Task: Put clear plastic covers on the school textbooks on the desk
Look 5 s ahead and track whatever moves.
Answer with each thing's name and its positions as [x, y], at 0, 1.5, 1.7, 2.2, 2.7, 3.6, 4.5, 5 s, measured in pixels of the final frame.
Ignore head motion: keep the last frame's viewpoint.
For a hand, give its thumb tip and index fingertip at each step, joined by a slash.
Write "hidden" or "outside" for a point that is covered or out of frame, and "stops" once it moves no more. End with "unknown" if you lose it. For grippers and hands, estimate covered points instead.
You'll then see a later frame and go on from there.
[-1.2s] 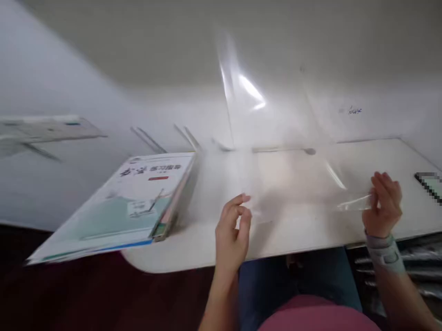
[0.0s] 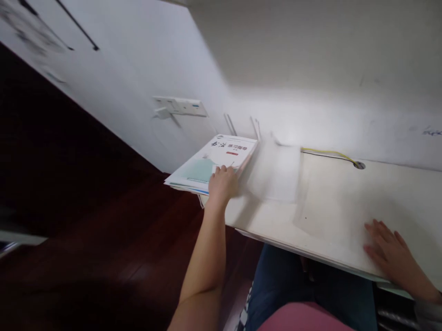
white and green calligraphy textbook: [214, 163] [183, 140] [240, 120] [353, 198] [331, 198] [331, 199] [339, 198] [357, 199]
clear plastic book cover: [359, 211] [359, 211] [359, 211] [359, 211] [359, 211] [359, 211] [359, 211] [378, 215]
left hand: [234, 173]/[233, 170] [151, 163]/[151, 149] [218, 161]/[211, 153] [323, 198]/[322, 196] [300, 202]/[299, 194] [301, 207]/[297, 199] [332, 220]/[331, 200] [373, 245]/[387, 235]
right hand: [370, 246]/[367, 228] [362, 246]/[361, 229] [362, 244]/[361, 227] [364, 245]/[358, 226] [364, 246]/[361, 228] [346, 249]/[345, 231] [346, 239]/[345, 220] [413, 242]/[408, 229]

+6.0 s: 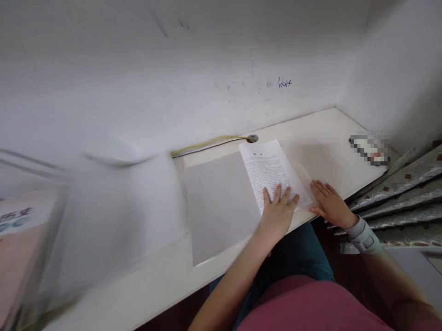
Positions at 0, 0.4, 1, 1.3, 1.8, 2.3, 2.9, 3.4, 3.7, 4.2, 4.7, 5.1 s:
white and green calligraphy textbook: [249, 193] [248, 193] [249, 194] [250, 194] [254, 194] [255, 193] [254, 189] stops
left hand: [290, 208]/[299, 197] [292, 209]/[300, 197] [289, 212]/[297, 201] [292, 210]/[299, 200] [297, 214]/[304, 203] [307, 208]/[311, 199] [280, 199]/[274, 179] [285, 191]/[276, 174] [284, 197]/[276, 179] [285, 196]/[279, 181] [273, 189]/[262, 172] [284, 191]/[270, 175]
right hand: [309, 209]/[310, 184] [308, 209]/[311, 182] [309, 208]/[308, 189] [309, 208]/[309, 186] [308, 211]/[308, 187] [310, 208]/[309, 185] [314, 183]/[312, 169] [315, 193]/[312, 171] [319, 193]/[313, 176] [329, 197]/[320, 201] [317, 183]/[318, 165] [314, 185]/[315, 167]

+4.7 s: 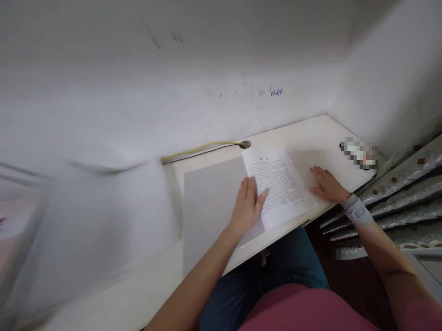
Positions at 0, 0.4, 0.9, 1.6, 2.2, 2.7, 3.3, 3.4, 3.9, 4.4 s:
white and green calligraphy textbook: [247, 195] [248, 194] [255, 194] [255, 195] [262, 198] [268, 196] [266, 196] [265, 196] [266, 193] [260, 193]
clear plastic book cover: [290, 182] [289, 181] [292, 179] [291, 180] [295, 182] [300, 179] [299, 180] [299, 180] [270, 195] [254, 203]
left hand: [264, 194]/[254, 178] [276, 196]/[263, 180] [285, 201]/[275, 180] [297, 198]/[292, 181] [213, 220]/[202, 203] [206, 233]/[193, 212] [201, 236]/[206, 231] [212, 230]/[216, 235] [230, 219]/[232, 226] [214, 254]/[223, 230]
right hand: [309, 187]/[310, 170] [306, 190]/[307, 171] [306, 191]/[307, 172] [303, 194]/[299, 180] [291, 213]/[288, 197] [297, 209]/[293, 193] [276, 235]/[273, 215] [271, 240]/[267, 217] [251, 222]/[245, 208] [235, 235]/[235, 220]

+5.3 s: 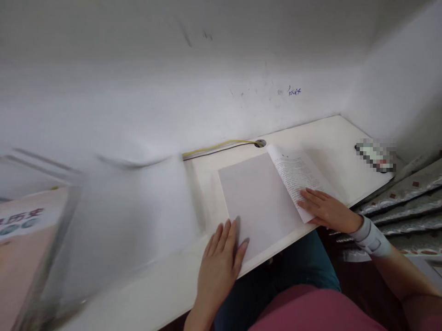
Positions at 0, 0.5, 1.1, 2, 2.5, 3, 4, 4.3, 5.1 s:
white and green calligraphy textbook: [276, 195] [276, 195] [279, 197] [285, 195] [281, 194] [292, 191] [292, 193] [314, 180] [309, 184]
clear plastic book cover: [273, 198] [276, 198] [276, 198] [276, 198] [276, 198] [290, 197] [278, 204] [268, 209] [262, 203]
left hand: [244, 246]/[236, 222] [246, 247]/[239, 224] [250, 249]/[241, 226] [220, 236]/[226, 222] [268, 229]/[260, 209] [256, 237]/[241, 215] [265, 237]/[278, 215] [325, 213]/[305, 175] [313, 229]/[303, 200]
right hand: [310, 218]/[298, 203] [310, 208]/[301, 198] [317, 205]/[313, 195] [265, 251]/[267, 217] [308, 200]/[301, 192] [348, 184]/[347, 178] [338, 197]/[344, 180] [352, 192]/[354, 178] [340, 184]/[336, 176]

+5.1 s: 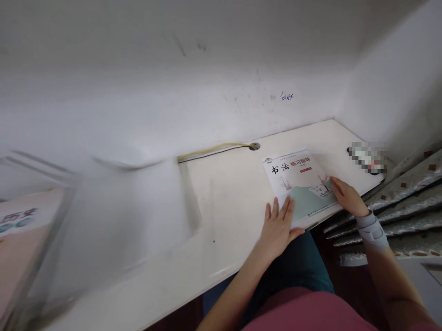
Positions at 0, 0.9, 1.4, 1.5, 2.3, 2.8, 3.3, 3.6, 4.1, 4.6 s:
white and green calligraphy textbook: [300, 186] [290, 185] [291, 185] [290, 185] [288, 191] [283, 192] [282, 195] [280, 195] [283, 200] [283, 200]
clear plastic book cover: [252, 204] [252, 204] [252, 204] [252, 204] [231, 204] [218, 211] [217, 221] [216, 219] [213, 216] [212, 219]
left hand: [303, 230]/[294, 202] [317, 178]/[317, 189] [317, 182]/[316, 189] [315, 185]/[312, 189] [243, 225]/[232, 205] [235, 222]/[219, 203] [246, 234]/[247, 218] [256, 242]/[251, 228] stops
right hand: [331, 186]/[327, 179] [320, 198]/[328, 173] [317, 202]/[326, 175] [322, 198]/[329, 173] [263, 224]/[256, 205] [254, 224]/[249, 207] [249, 234]/[244, 217] [252, 219]/[241, 217] [248, 173]/[234, 169] [246, 176]/[233, 174]

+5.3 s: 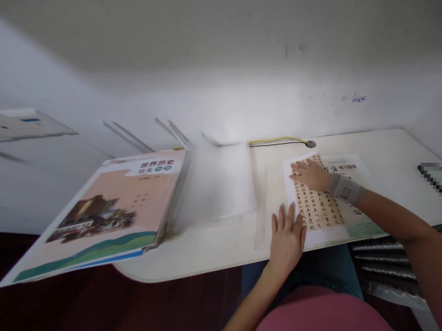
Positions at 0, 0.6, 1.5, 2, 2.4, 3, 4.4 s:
white and green calligraphy textbook: [333, 200] [334, 193] [339, 193] [337, 196] [334, 198] stops
clear plastic book cover: [276, 197] [281, 200] [283, 201] [281, 203] [282, 203] stops
left hand: [303, 228]/[301, 216] [291, 242]/[285, 215] [291, 236]/[281, 210] [292, 236]/[280, 211] [292, 236]/[281, 212] [292, 235]/[282, 211] [274, 231]/[273, 214]
right hand: [302, 177]/[290, 175] [327, 233]/[331, 198] [342, 223]/[323, 214] [333, 226]/[315, 219] [330, 230]/[313, 222] [331, 205]/[325, 180] [325, 217]/[327, 185]

